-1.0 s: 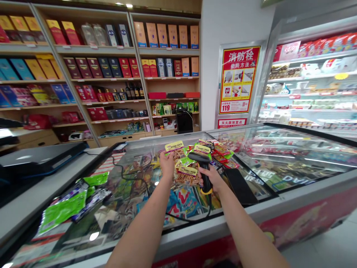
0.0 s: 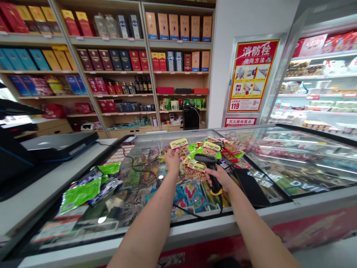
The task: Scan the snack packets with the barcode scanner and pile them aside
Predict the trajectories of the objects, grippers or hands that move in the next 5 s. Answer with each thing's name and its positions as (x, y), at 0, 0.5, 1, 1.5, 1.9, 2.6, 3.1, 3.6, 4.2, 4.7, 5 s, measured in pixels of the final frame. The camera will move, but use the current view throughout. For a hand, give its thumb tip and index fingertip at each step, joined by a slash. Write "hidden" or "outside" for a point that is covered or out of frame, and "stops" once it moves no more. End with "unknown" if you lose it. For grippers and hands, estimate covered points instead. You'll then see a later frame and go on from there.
black and yellow barcode scanner: (211, 170) (191, 169) (136, 182) (105, 198) (151, 172) (214, 166) (209, 172) (208, 173) (193, 172) (142, 179) (121, 182)
peanut packet with yellow label: (171, 150) (163, 152) (100, 173) (91, 181) (86, 184) stops
peanut packet with yellow label: (195, 170) (195, 170) (195, 170) (195, 170) (195, 170) (199, 166) (178, 151) (179, 151) (166, 151) (111, 162) (101, 169)
right hand: (204, 171)/(206, 170) (185, 169)/(186, 168) (124, 184)/(132, 181) (87, 202)/(101, 196) (140, 174)/(147, 172) (208, 165)/(208, 164) (201, 171)/(202, 171) (200, 172)/(205, 176) (185, 172)/(190, 173) (132, 181)/(139, 180) (108, 187)/(120, 183)

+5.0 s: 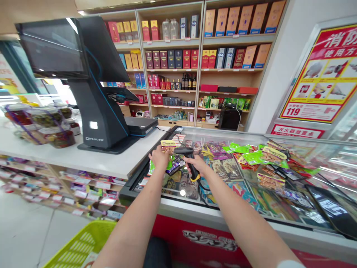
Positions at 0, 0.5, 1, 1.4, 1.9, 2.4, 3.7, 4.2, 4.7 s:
black and yellow barcode scanner: (189, 160) (203, 156) (271, 167) (286, 171) (283, 170) (272, 170) (267, 171) (254, 166) (209, 162)
bright green snack packet: hidden hidden (257, 156) (257, 152) (258, 155) (246, 146) (240, 150) (228, 146) (183, 147)
left hand: (168, 151)/(163, 147) (182, 145)/(178, 139) (246, 155)/(236, 157) (250, 157)/(237, 153) (241, 154)/(240, 152) (230, 144)/(229, 144) (227, 147)/(227, 148) (216, 144)/(216, 145) (173, 143)/(174, 143)
right hand: (182, 160)/(186, 160) (197, 155)/(198, 155) (262, 163)/(263, 166) (281, 165)/(275, 165) (276, 166)/(272, 166) (264, 170)/(266, 170) (261, 173)/(262, 173) (250, 166)/(248, 167) (205, 163)/(204, 162)

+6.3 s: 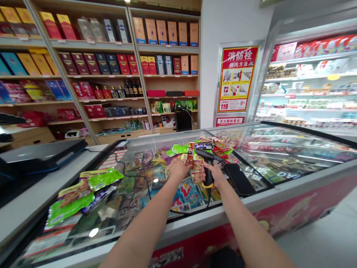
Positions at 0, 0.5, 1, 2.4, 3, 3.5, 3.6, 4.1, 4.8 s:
black and yellow barcode scanner: (207, 165) (205, 165) (202, 170) (165, 171) (130, 179) (161, 169) (169, 168) (208, 166) (205, 163)
red-brown snack packet with yellow label: (187, 160) (177, 157) hidden (128, 161) (99, 179) (93, 177) stops
peanut packet with yellow label: (198, 176) (198, 176) (198, 176) (198, 176) (198, 176) (198, 176) (198, 176) (198, 171) (177, 153)
left hand: (191, 164)/(181, 161) (172, 154)/(172, 153) unknown
right hand: (201, 162)/(202, 163) (200, 164)/(200, 164) (196, 170)/(197, 170) (158, 174)/(163, 173) (118, 183)/(127, 180) (153, 173)/(159, 170) (161, 170)/(166, 169) (201, 163)/(204, 166) (198, 162)/(200, 162)

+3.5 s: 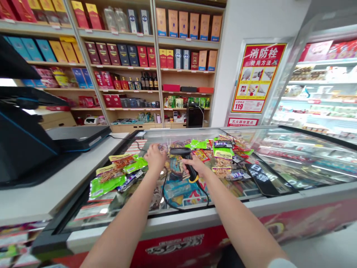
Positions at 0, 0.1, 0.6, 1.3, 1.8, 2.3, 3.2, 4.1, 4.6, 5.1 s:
black and yellow barcode scanner: (186, 160) (194, 160) (231, 162) (228, 159) (223, 162) (223, 163) (180, 161) (173, 161) (216, 159) (222, 160)
peanut packet with yellow label: (221, 171) (221, 171) (221, 166) (199, 147) (195, 146) (195, 146) (131, 151) (123, 160) stops
left hand: (163, 151)/(160, 145) (173, 152)/(169, 146) (221, 173)/(210, 164) (195, 144)/(192, 145) (190, 144)/(188, 147) (191, 145)/(189, 147) (131, 151)/(129, 155) (150, 150)/(147, 146) (201, 152)/(193, 152) (197, 155)/(195, 154)
right hand: (180, 162)/(183, 161) (188, 161)/(190, 160) (226, 159)/(226, 162) (222, 157)/(222, 158) (217, 161)/(217, 162) (217, 162)/(219, 164) (174, 162)/(177, 163) (166, 161)/(169, 162) (211, 157)/(211, 160) (217, 159)/(216, 160)

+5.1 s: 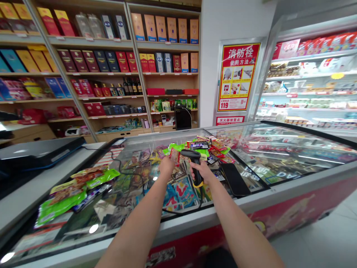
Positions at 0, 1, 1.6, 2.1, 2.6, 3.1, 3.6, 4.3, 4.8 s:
black and yellow barcode scanner: (195, 165) (190, 168) (191, 168) (187, 169) (152, 173) (120, 182) (147, 171) (213, 161) (207, 167)
small red snack packet: (175, 156) (164, 150) (166, 151) (163, 152) (102, 159) (87, 176) stops
peanut packet with yellow label: (202, 161) (202, 161) (202, 161) (202, 161) (202, 161) (202, 161) (202, 161) (197, 159) (174, 151)
left hand: (174, 160)/(173, 159) (165, 156)/(166, 155) (166, 155)/(168, 154) (164, 155)/(165, 154) (103, 164)/(107, 163) (85, 177)/(82, 174) (127, 163)/(125, 158) (198, 163)/(191, 161) (175, 151)/(174, 155)
right hand: (188, 164)/(190, 164) (184, 169)/(185, 167) (184, 169)/(187, 169) (181, 170)/(182, 169) (144, 175)/(148, 174) (108, 186)/(117, 183) (137, 174)/(143, 172) (208, 160)/(208, 159) (202, 166)/(202, 166)

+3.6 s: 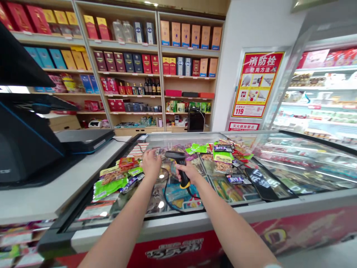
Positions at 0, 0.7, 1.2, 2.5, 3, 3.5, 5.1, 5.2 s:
black and yellow barcode scanner: (180, 165) (240, 163) (233, 167) (213, 164) (175, 167) (171, 168) (235, 164) (233, 166)
peanut packet with yellow label: (223, 163) (219, 160) (199, 149) (176, 149) (125, 153) (115, 164) (127, 160) (127, 160)
bright green snack packet: (223, 155) (223, 155) (223, 155) (223, 155) (223, 155) (223, 155) hidden (205, 154)
left hand: (159, 156)/(156, 151) (221, 164)/(213, 161) (199, 150)/(197, 153) (175, 153)/(176, 154) (125, 156)/(125, 157) (123, 157)/(116, 154) unknown
right hand: (174, 166)/(175, 165) (236, 161)/(233, 161) (229, 166)/(227, 166) (209, 164)/(208, 164) (169, 167)/(170, 166) (164, 168)/(165, 166) (231, 163)/(227, 162) (230, 164)/(226, 162)

